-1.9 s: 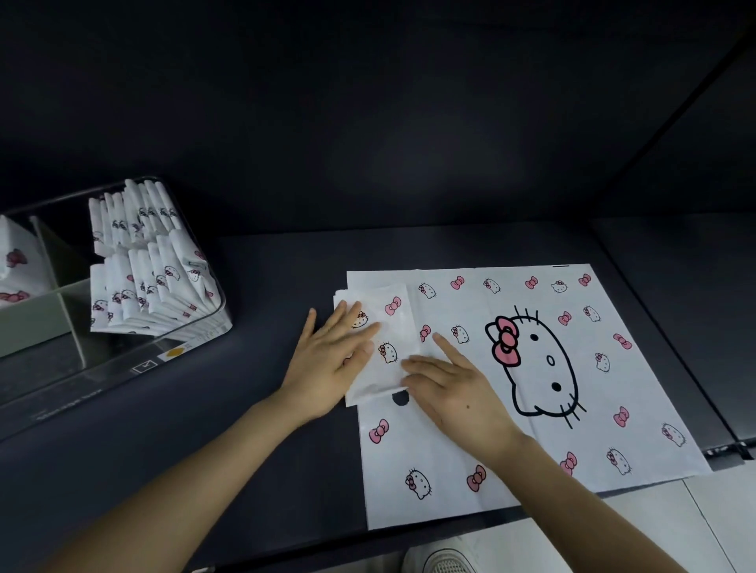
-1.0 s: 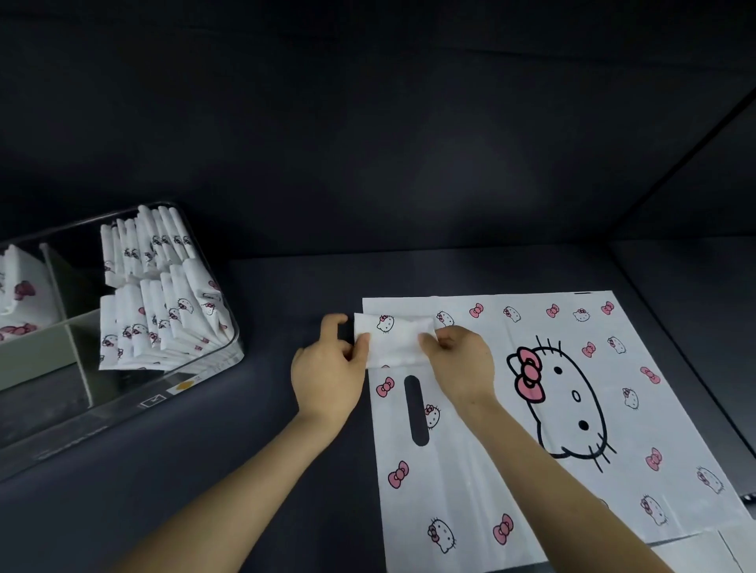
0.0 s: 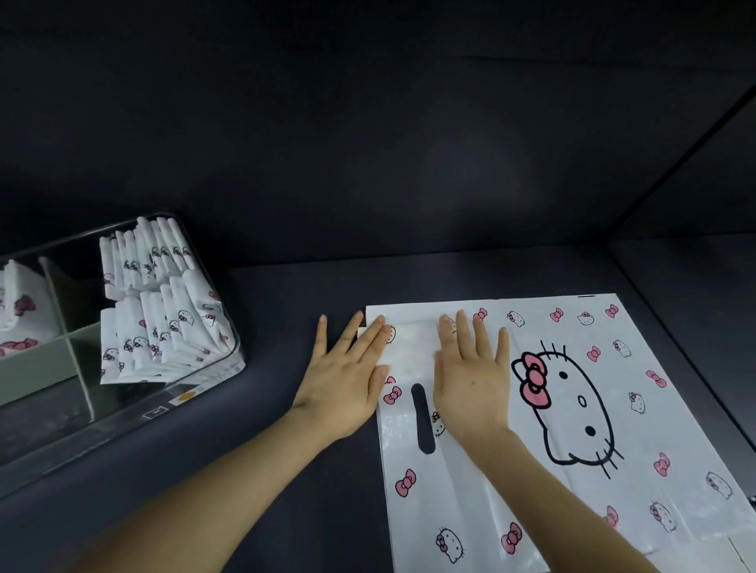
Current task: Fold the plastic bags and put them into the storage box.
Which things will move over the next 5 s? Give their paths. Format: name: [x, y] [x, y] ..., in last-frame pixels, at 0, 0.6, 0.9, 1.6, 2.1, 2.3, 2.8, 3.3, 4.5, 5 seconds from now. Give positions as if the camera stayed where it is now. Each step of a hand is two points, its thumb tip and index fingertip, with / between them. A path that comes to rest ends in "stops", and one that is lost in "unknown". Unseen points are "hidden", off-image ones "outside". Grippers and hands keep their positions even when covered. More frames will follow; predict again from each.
white Hello Kitty plastic bag: [411, 347] [399, 343] [366, 350] [99, 287] outside outside outside outside outside hidden
left hand: [385, 359]/[377, 336] [385, 346]/[368, 303] [343, 327]/[348, 330] [0, 251]/[42, 262] outside/[4, 329] outside/[2, 324] outside outside outside outside
right hand: [434, 344]/[444, 323] [417, 350]/[441, 360] [384, 338]/[386, 322] [146, 293]/[76, 265] [22, 237]/outside [5, 247]/[3, 231] outside outside outside/[12, 289] [71, 310]/[104, 297]

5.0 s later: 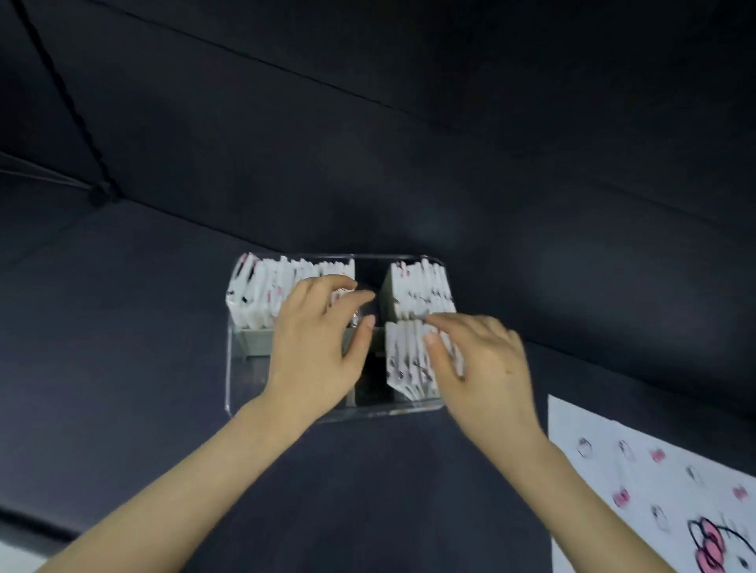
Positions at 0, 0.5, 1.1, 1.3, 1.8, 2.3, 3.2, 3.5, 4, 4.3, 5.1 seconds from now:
white Hello Kitty plastic bag: [667, 508] outside outside outside outside [669, 542] [624, 512] [618, 518] [611, 523] [614, 528] [642, 546]
left hand: [364, 312]/[363, 295] [549, 470]/[545, 459] [535, 456]/[553, 435] [505, 447]/[542, 441] [578, 406]/[556, 431] [527, 404]/[506, 419] [542, 514]/[523, 476] [532, 527]/[516, 488] [540, 537]/[534, 488] [556, 563]/[537, 491] outside/[554, 487]
right hand: [432, 330]/[427, 321] [581, 546]/[583, 540] outside outside outside/[662, 553] [697, 568]/outside [673, 542]/[682, 572] [666, 542]/outside [667, 542]/outside [678, 558]/outside outside

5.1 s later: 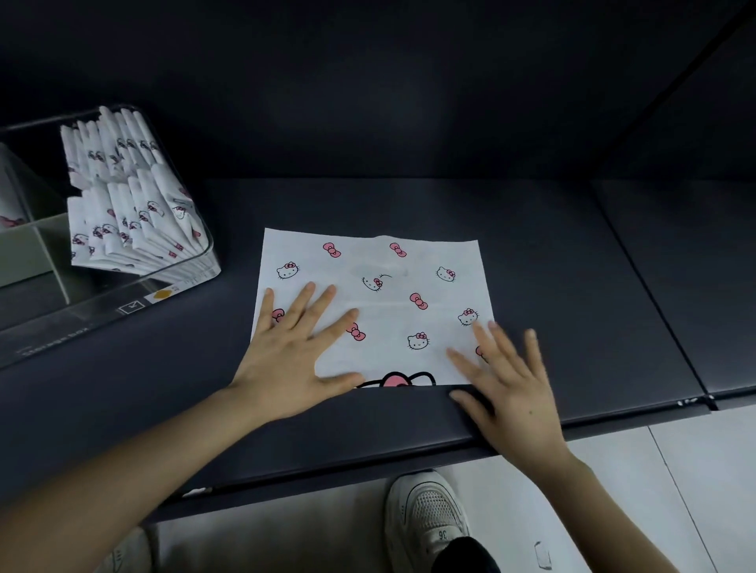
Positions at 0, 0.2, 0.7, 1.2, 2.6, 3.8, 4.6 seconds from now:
white Hello Kitty plastic bag: [376, 311] [376, 310] [378, 296] [379, 284] [367, 282] [369, 297] [368, 310]
left hand: [362, 369]/[351, 303] [347, 360]/[347, 308] [283, 295]/[300, 305] [274, 255]/[263, 286] [349, 287]/[331, 241] [348, 297]/[344, 242] [389, 353]/[396, 324]
right hand: [458, 374]/[452, 345] [457, 360]/[454, 362] [469, 328]/[465, 324] [471, 273]/[480, 299] [480, 280]/[487, 276] [455, 304]/[467, 297] [445, 347]/[439, 343]

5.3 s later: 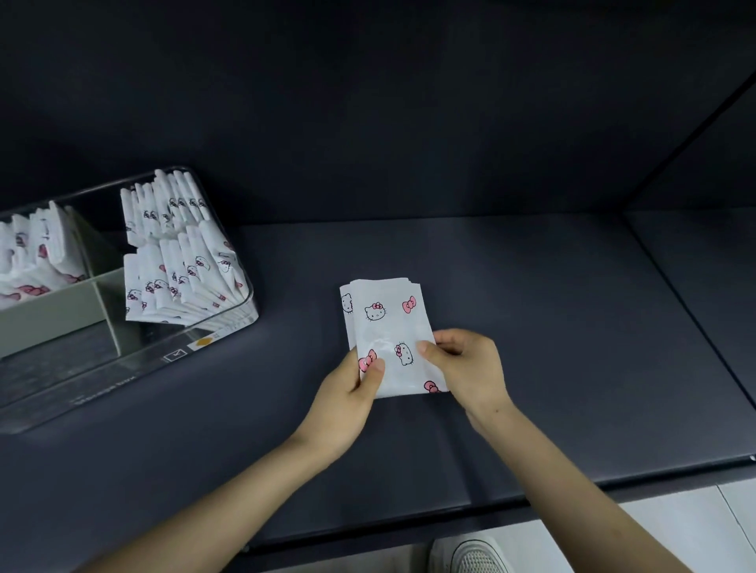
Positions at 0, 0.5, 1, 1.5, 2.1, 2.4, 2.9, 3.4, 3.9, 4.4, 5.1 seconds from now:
left hand: [382, 357]/[395, 339] [361, 363]/[367, 344] [364, 373]/[371, 347] [385, 382]/[377, 340] [388, 382]/[381, 338] [371, 411]/[381, 360] [357, 357]/[355, 391] [350, 346]/[337, 386] [351, 347]/[331, 369] [363, 340]/[354, 320] [365, 344]/[360, 323]
right hand: [418, 342]/[418, 344] [418, 335]/[417, 341] [414, 325]/[418, 333] [398, 364]/[435, 334] [424, 380]/[418, 364] [433, 357]/[430, 366] [408, 353]/[407, 345] [394, 314]/[401, 318] [394, 323]/[417, 342] [398, 315]/[427, 329] [405, 340]/[425, 352]

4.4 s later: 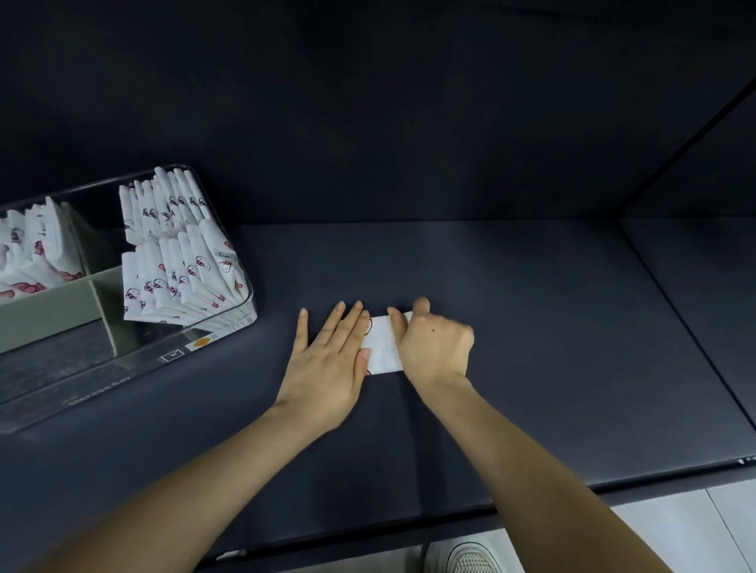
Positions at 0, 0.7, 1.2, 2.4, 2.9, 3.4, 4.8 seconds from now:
white Hello Kitty plastic bag: [384, 344] [386, 342] [369, 342] [54, 184] [15, 220] [45, 236] hidden
clear storage box with green dividers: [106, 289] [106, 289] [106, 289] [106, 289] [106, 289] [106, 289] [217, 273]
left hand: [362, 342]/[353, 321] [364, 347]/[358, 325] [344, 318]/[357, 315] outside/[29, 257] outside/[28, 260] outside [78, 240]/[62, 207]
right hand: [397, 317]/[425, 332] [404, 342]/[424, 355] [391, 320]/[398, 305] [87, 160]/[55, 165] [8, 214]/[11, 195] [14, 214]/[68, 238] [315, 270]/[325, 252]

